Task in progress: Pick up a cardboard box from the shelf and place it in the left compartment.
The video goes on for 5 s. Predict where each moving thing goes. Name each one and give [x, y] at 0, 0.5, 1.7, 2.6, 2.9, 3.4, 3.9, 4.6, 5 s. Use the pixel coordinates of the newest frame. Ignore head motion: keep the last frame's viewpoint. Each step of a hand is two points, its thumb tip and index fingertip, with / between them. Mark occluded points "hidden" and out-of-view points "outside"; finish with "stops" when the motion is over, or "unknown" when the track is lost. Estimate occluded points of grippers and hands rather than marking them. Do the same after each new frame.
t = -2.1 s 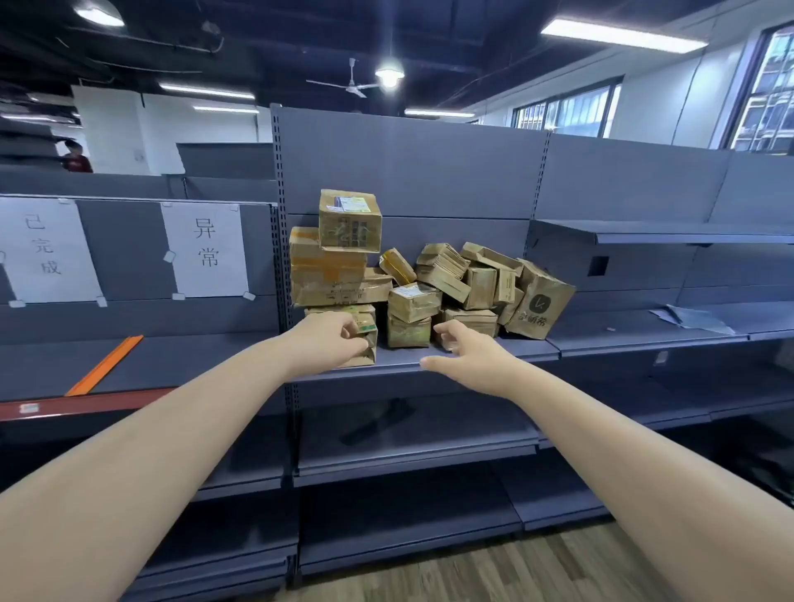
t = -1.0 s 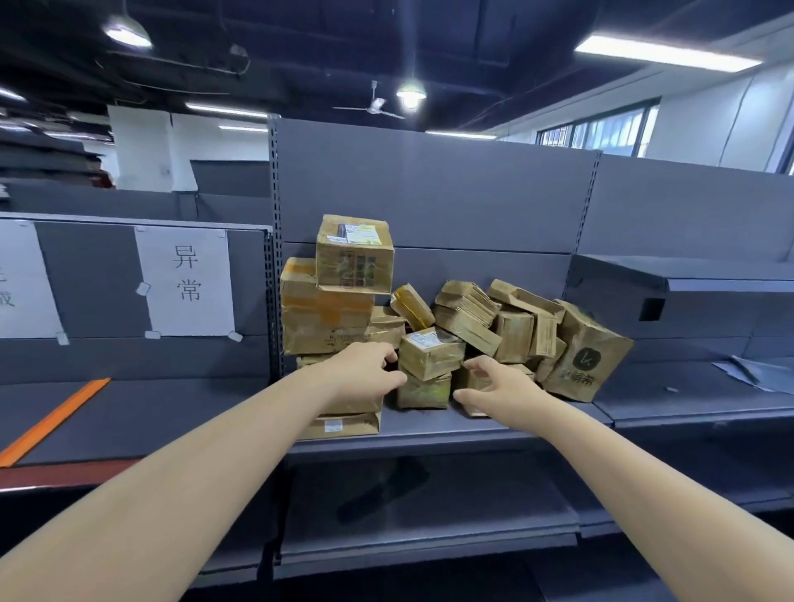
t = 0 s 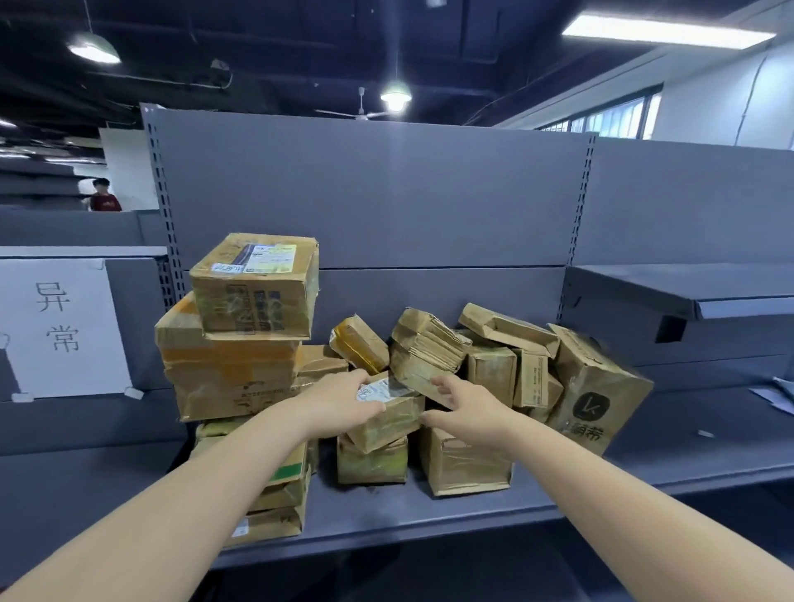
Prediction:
small cardboard box with white and yellow label: [429, 340] [429, 340] [429, 340] [430, 324] [422, 309] [413, 314] [428, 313] [426, 313] [422, 310]
left hand: [386, 402]/[376, 381] [401, 361]/[391, 341] [441, 311]/[409, 323] [423, 299]/[381, 295] [441, 291]/[397, 274] [457, 315]/[442, 288] [468, 357]/[469, 329] [412, 307]/[409, 303] [398, 307]/[403, 303]
right hand: [420, 413]/[430, 374] [425, 372]/[440, 345] [435, 343]/[444, 330] [430, 298]/[428, 312] [448, 296]/[432, 311] [432, 281]/[437, 302] [449, 306]/[452, 313] [450, 311]/[447, 310] [446, 306]/[454, 300]

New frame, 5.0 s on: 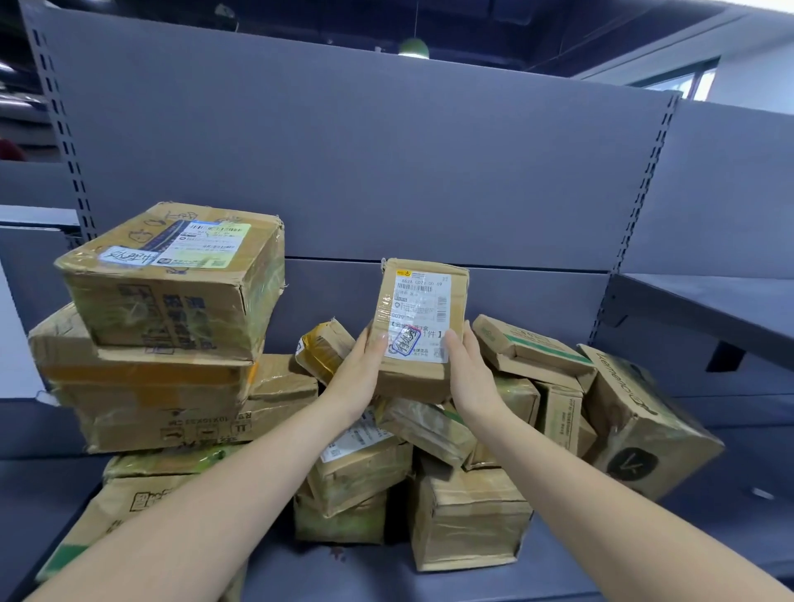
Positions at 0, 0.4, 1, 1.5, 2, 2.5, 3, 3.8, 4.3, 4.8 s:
small cardboard box with white and yellow label: [419, 328] [408, 338] [378, 395] [347, 508] outside outside outside outside outside outside
left hand: [384, 326]/[394, 317] [365, 346]/[367, 323] [326, 410]/[337, 376] [282, 532]/[309, 477] outside/[210, 595] outside outside outside outside outside
right hand: [454, 329]/[464, 316] [453, 344]/[454, 323] [425, 412]/[431, 375] [406, 524]/[411, 470] outside/[326, 568] outside outside outside outside outside

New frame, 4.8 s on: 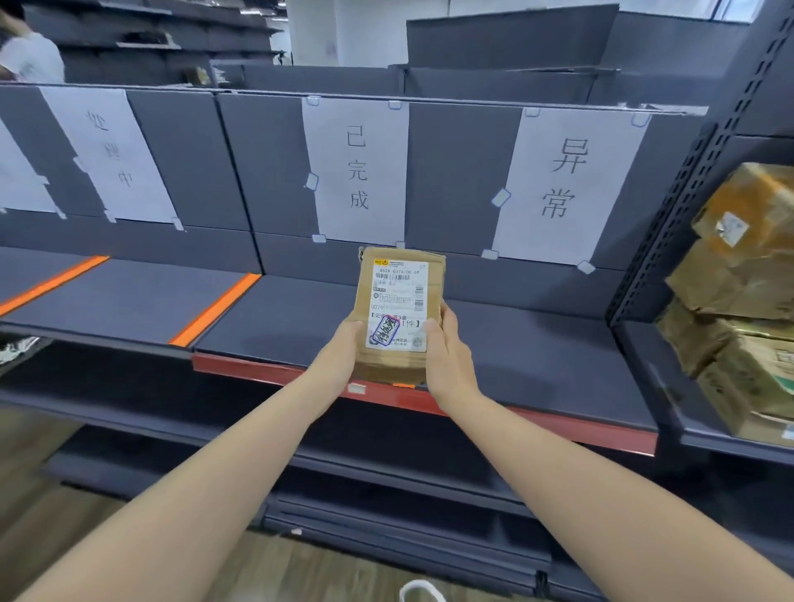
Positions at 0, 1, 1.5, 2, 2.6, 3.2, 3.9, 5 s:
small cardboard box with white and yellow label: [397, 314] [229, 252] [106, 246] [51, 242] [53, 218] outside outside outside
left hand: [361, 321]/[381, 325] [214, 270]/[232, 274] [107, 261]/[134, 266] [60, 259]/[87, 265] [62, 237]/[84, 243] [14, 230]/[25, 241] outside outside
right hand: [429, 319]/[430, 294] [270, 261]/[278, 249] [155, 255]/[174, 246] [94, 246]/[122, 243] [93, 224]/[117, 221] [38, 225]/[60, 223] outside outside/[3, 247]

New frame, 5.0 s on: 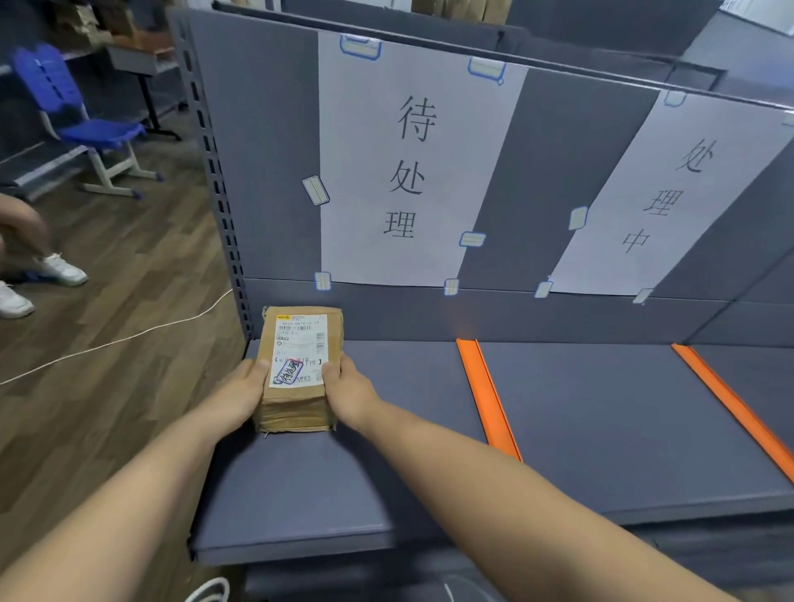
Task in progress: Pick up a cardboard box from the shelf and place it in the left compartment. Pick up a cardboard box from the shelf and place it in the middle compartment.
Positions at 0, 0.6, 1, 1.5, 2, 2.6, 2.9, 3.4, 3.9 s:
small cardboard box with white and yellow label: [299, 367] [299, 366] [313, 374] [348, 380] hidden hidden hidden hidden hidden
left hand: [263, 355]/[267, 366] [263, 338]/[234, 339] [330, 324]/[329, 324] [550, 338]/[529, 345] outside outside outside outside outside
right hand: [326, 360]/[334, 353] [340, 350]/[358, 344] [408, 341]/[416, 336] [572, 362]/[562, 351] outside outside outside outside outside

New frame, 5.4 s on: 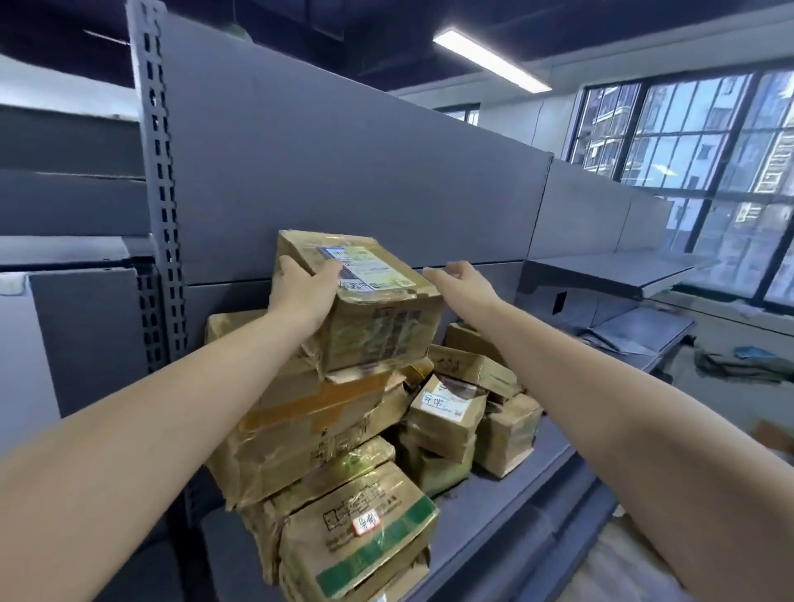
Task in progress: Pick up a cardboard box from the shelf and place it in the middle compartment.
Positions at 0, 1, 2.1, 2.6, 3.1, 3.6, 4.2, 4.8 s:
larger cardboard box with blue and green label: [362, 302] [395, 284] [429, 329] [399, 355] [260, 567] outside hidden hidden
left hand: [333, 258]/[291, 259] [365, 296]/[369, 297] [378, 337]/[371, 330] [330, 364]/[321, 362] outside unknown
right hand: [424, 264]/[445, 263] [450, 291]/[453, 287] [491, 358]/[499, 353] [475, 402]/[487, 391] outside outside unknown

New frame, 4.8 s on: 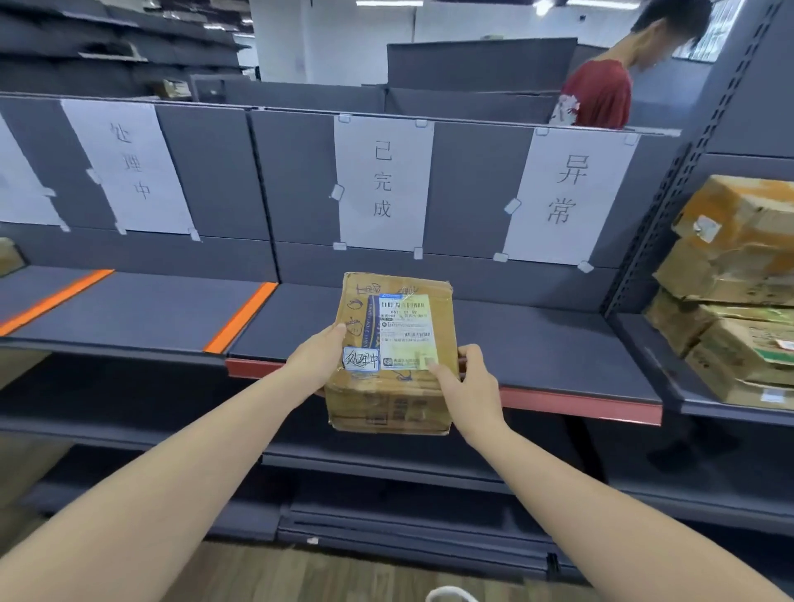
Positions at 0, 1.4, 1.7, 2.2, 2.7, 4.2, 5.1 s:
larger cardboard box with blue and green label: [392, 351] [159, 273] [114, 269] [93, 267] [94, 265] [79, 255] [79, 255]
left hand: [337, 321]/[355, 338] [119, 262]/[143, 280] [82, 253]/[104, 271] [71, 254]/[85, 270] [69, 256]/[80, 270] [71, 230]/[72, 232] [202, 228]/[221, 234]
right hand: [432, 359]/[447, 356] [203, 262]/[203, 266] [157, 259]/[160, 264] [133, 261]/[135, 267] [122, 264]/[135, 265] [128, 257]/[162, 257] [242, 256]/[270, 255]

